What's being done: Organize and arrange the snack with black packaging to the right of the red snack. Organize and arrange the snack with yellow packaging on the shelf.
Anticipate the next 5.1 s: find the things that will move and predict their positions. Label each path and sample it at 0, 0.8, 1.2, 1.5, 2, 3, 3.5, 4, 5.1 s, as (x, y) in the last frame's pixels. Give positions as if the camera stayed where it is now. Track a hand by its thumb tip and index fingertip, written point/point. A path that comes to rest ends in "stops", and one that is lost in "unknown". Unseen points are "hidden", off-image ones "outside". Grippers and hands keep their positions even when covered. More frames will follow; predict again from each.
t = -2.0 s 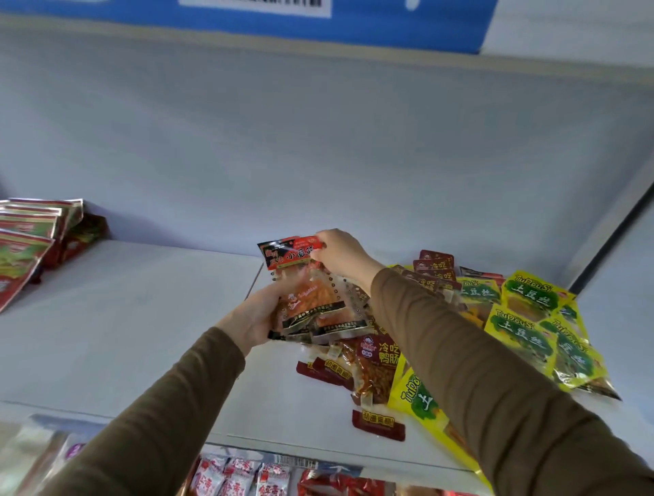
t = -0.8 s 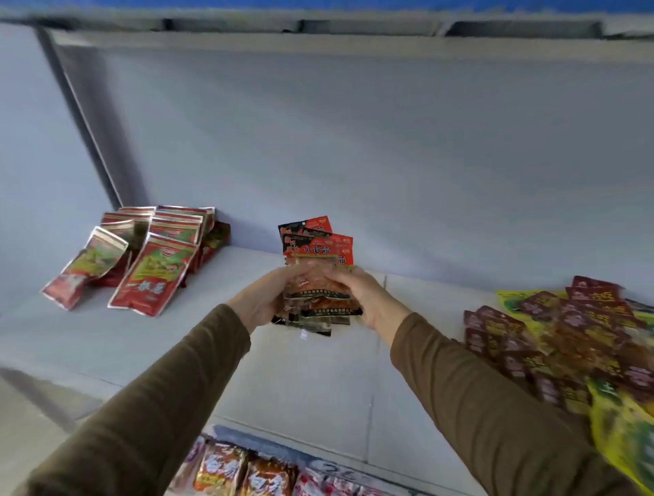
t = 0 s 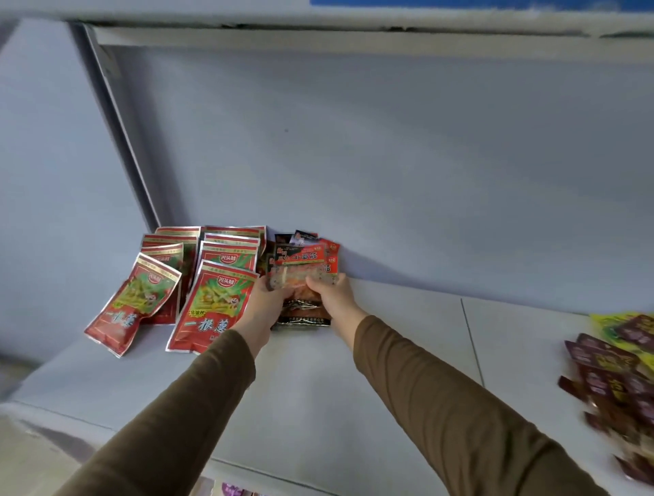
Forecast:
bunch of black-and-red snack packets: (305, 282) (303, 285) (301, 286) (304, 292) (293, 300) stops
left hand: (292, 287)/(278, 276) (296, 276)/(267, 264) (284, 272)/(286, 263) (293, 278)/(291, 251) (386, 318)/(386, 271) outside outside outside outside
right hand: (303, 279)/(319, 275) (312, 266)/(306, 271) (302, 258)/(290, 264) (311, 276)/(331, 264) (407, 328)/(421, 294) outside outside outside outside

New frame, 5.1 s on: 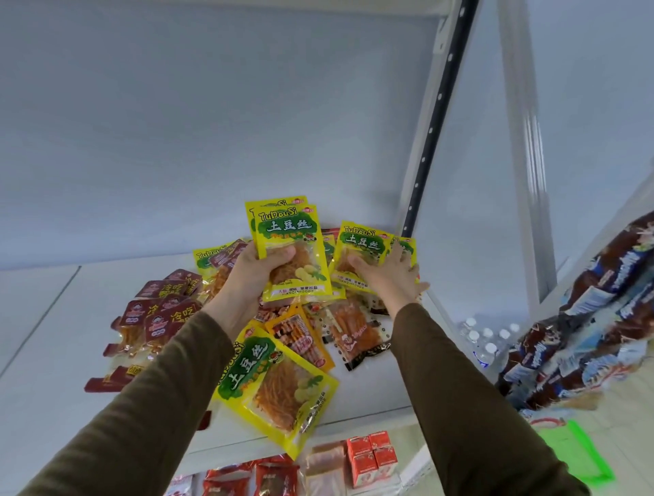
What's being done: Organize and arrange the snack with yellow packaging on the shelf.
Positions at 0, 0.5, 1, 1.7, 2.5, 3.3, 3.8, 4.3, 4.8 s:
bunch of yellow snack packets: (290, 251) (282, 252) (269, 257) (277, 255) (251, 257) (250, 255) (230, 246) (153, 271) outside
left hand: (296, 249)/(293, 245) (287, 250)/(281, 242) (273, 254)/(271, 247) (287, 248)/(261, 252) (256, 259)/(249, 255) (254, 259)/(246, 251) (234, 247)/(226, 242) (105, 243)/(138, 256) outside
right hand: (352, 251)/(399, 243) (338, 254)/(370, 239) (367, 227)/(395, 204) (280, 249)/(301, 228) (317, 269)/(342, 245) (332, 212)/(334, 223) (295, 187)/(282, 195) (177, 242)/(168, 248) outside

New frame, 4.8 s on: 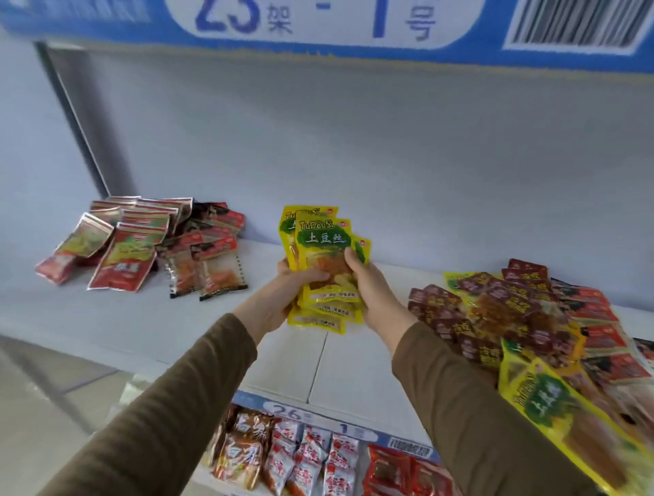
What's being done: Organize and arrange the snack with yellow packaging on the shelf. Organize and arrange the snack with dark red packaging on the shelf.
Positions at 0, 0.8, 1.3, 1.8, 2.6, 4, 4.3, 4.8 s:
bunch of yellow snack packets: (325, 268) (274, 248) (259, 247) (253, 247) (250, 259) (260, 261) stops
left hand: (329, 279)/(308, 266) (268, 253)/(266, 252) (252, 249)/(250, 238) (246, 241)/(233, 225) (240, 261)/(223, 229) (371, 289)/(360, 253) (441, 319)/(431, 278) (503, 372)/(493, 325)
right hand: (343, 249)/(335, 259) (275, 246)/(286, 248) (258, 244)/(283, 238) (256, 233)/(282, 238) (246, 255)/(268, 248) (387, 303)/(400, 278) (463, 319)/(472, 290) (558, 392)/(569, 352)

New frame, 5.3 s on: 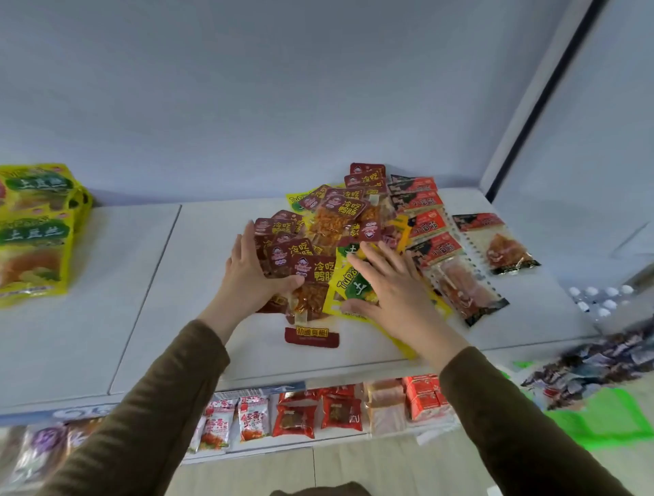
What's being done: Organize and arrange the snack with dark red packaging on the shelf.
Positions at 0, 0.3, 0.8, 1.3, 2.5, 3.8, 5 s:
large yellow snack packet: (383, 294) (391, 283) (408, 295) stops
bunch of dark red snack packets: (293, 271) (286, 270) (281, 273) (261, 259) (263, 230) (239, 244) (258, 243)
left hand: (304, 279)/(250, 224) (294, 269)/(241, 214) (280, 253)/(270, 243) (268, 251)/(255, 228) (248, 221)/(241, 210) (248, 224)/(224, 214) (257, 222)/(242, 218)
right hand: (339, 303)/(348, 252) (345, 281)/(353, 252) (294, 294)/(308, 246) (259, 279)/(284, 212) (298, 210)/(294, 211) (256, 209)/(247, 211) (302, 208)/(317, 146)

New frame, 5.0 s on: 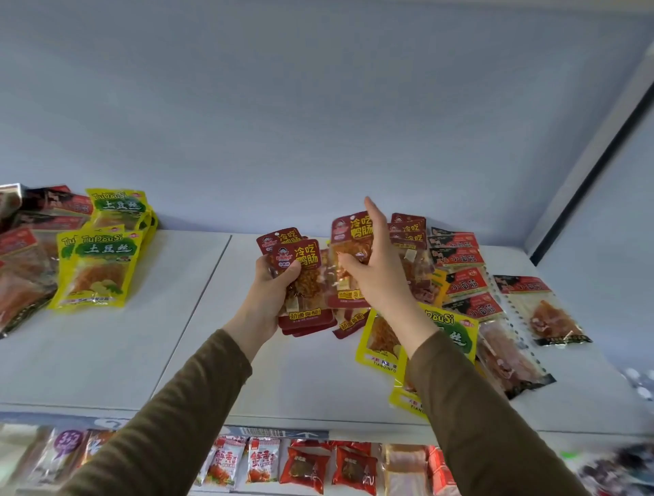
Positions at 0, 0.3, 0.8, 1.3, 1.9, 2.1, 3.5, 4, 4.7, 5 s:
bunch of dark red snack packets: (299, 282) (305, 281) (218, 257) (166, 242) (152, 251) (148, 250) (159, 250) stops
second bunch of dark red snack packets: (367, 273) (367, 273) (367, 273) (367, 273) (367, 273) (367, 273) (309, 266) (325, 289) (325, 278) (328, 275)
left hand: (300, 262)/(286, 256) (306, 263)/(294, 254) (192, 219)/(209, 229) (170, 231)/(172, 231) (141, 223)/(163, 236) (136, 219)/(152, 225) (311, 256)/(306, 248) (325, 282)/(304, 270) (326, 269)/(304, 256) (319, 271)/(302, 255)
right hand: (345, 255)/(366, 200) (362, 244)/(382, 195) (215, 251)/(260, 223) (157, 243)/(189, 222) (163, 225)/(177, 230) (168, 225)/(185, 225) (358, 244)/(354, 229) (342, 259)/(365, 236) (341, 247)/(349, 258) (310, 254)/(335, 246)

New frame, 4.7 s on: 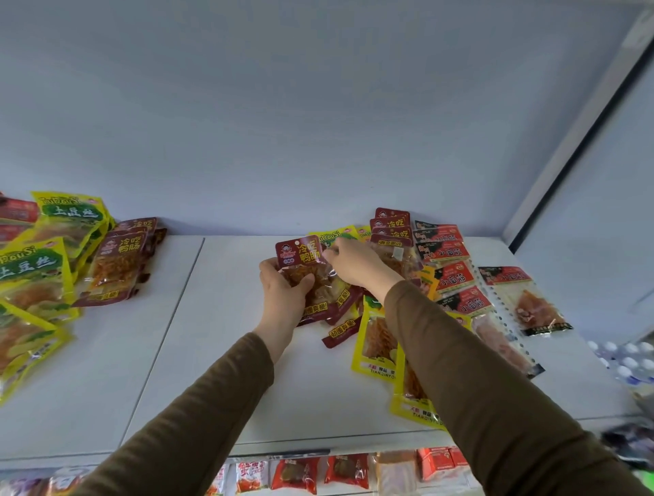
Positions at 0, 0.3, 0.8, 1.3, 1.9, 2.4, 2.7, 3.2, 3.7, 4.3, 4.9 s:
second bunch of dark red snack packets: (309, 278) (312, 275) (305, 274) (306, 289) (313, 290) (312, 272) (307, 267) (301, 273) (285, 251) (209, 262) (188, 271)
left hand: (313, 272)/(289, 259) (306, 274)/(287, 258) (314, 265)/(297, 252) (316, 280)/(295, 264) (324, 281)/(301, 266) (303, 250)/(295, 250) (327, 252)/(286, 245) (318, 258)/(280, 248) (274, 245)/(246, 235) (199, 233)/(179, 221) (175, 246)/(154, 232)
right hand: (327, 248)/(336, 258) (296, 257)/(320, 246) (321, 244)/(312, 236) (380, 283)/(411, 229) (406, 235)/(413, 232) (371, 251)/(366, 240) (323, 275)/(329, 257) (370, 244)/(397, 218) (297, 228)/(300, 235) (198, 245)/(219, 233) (183, 242)/(200, 226)

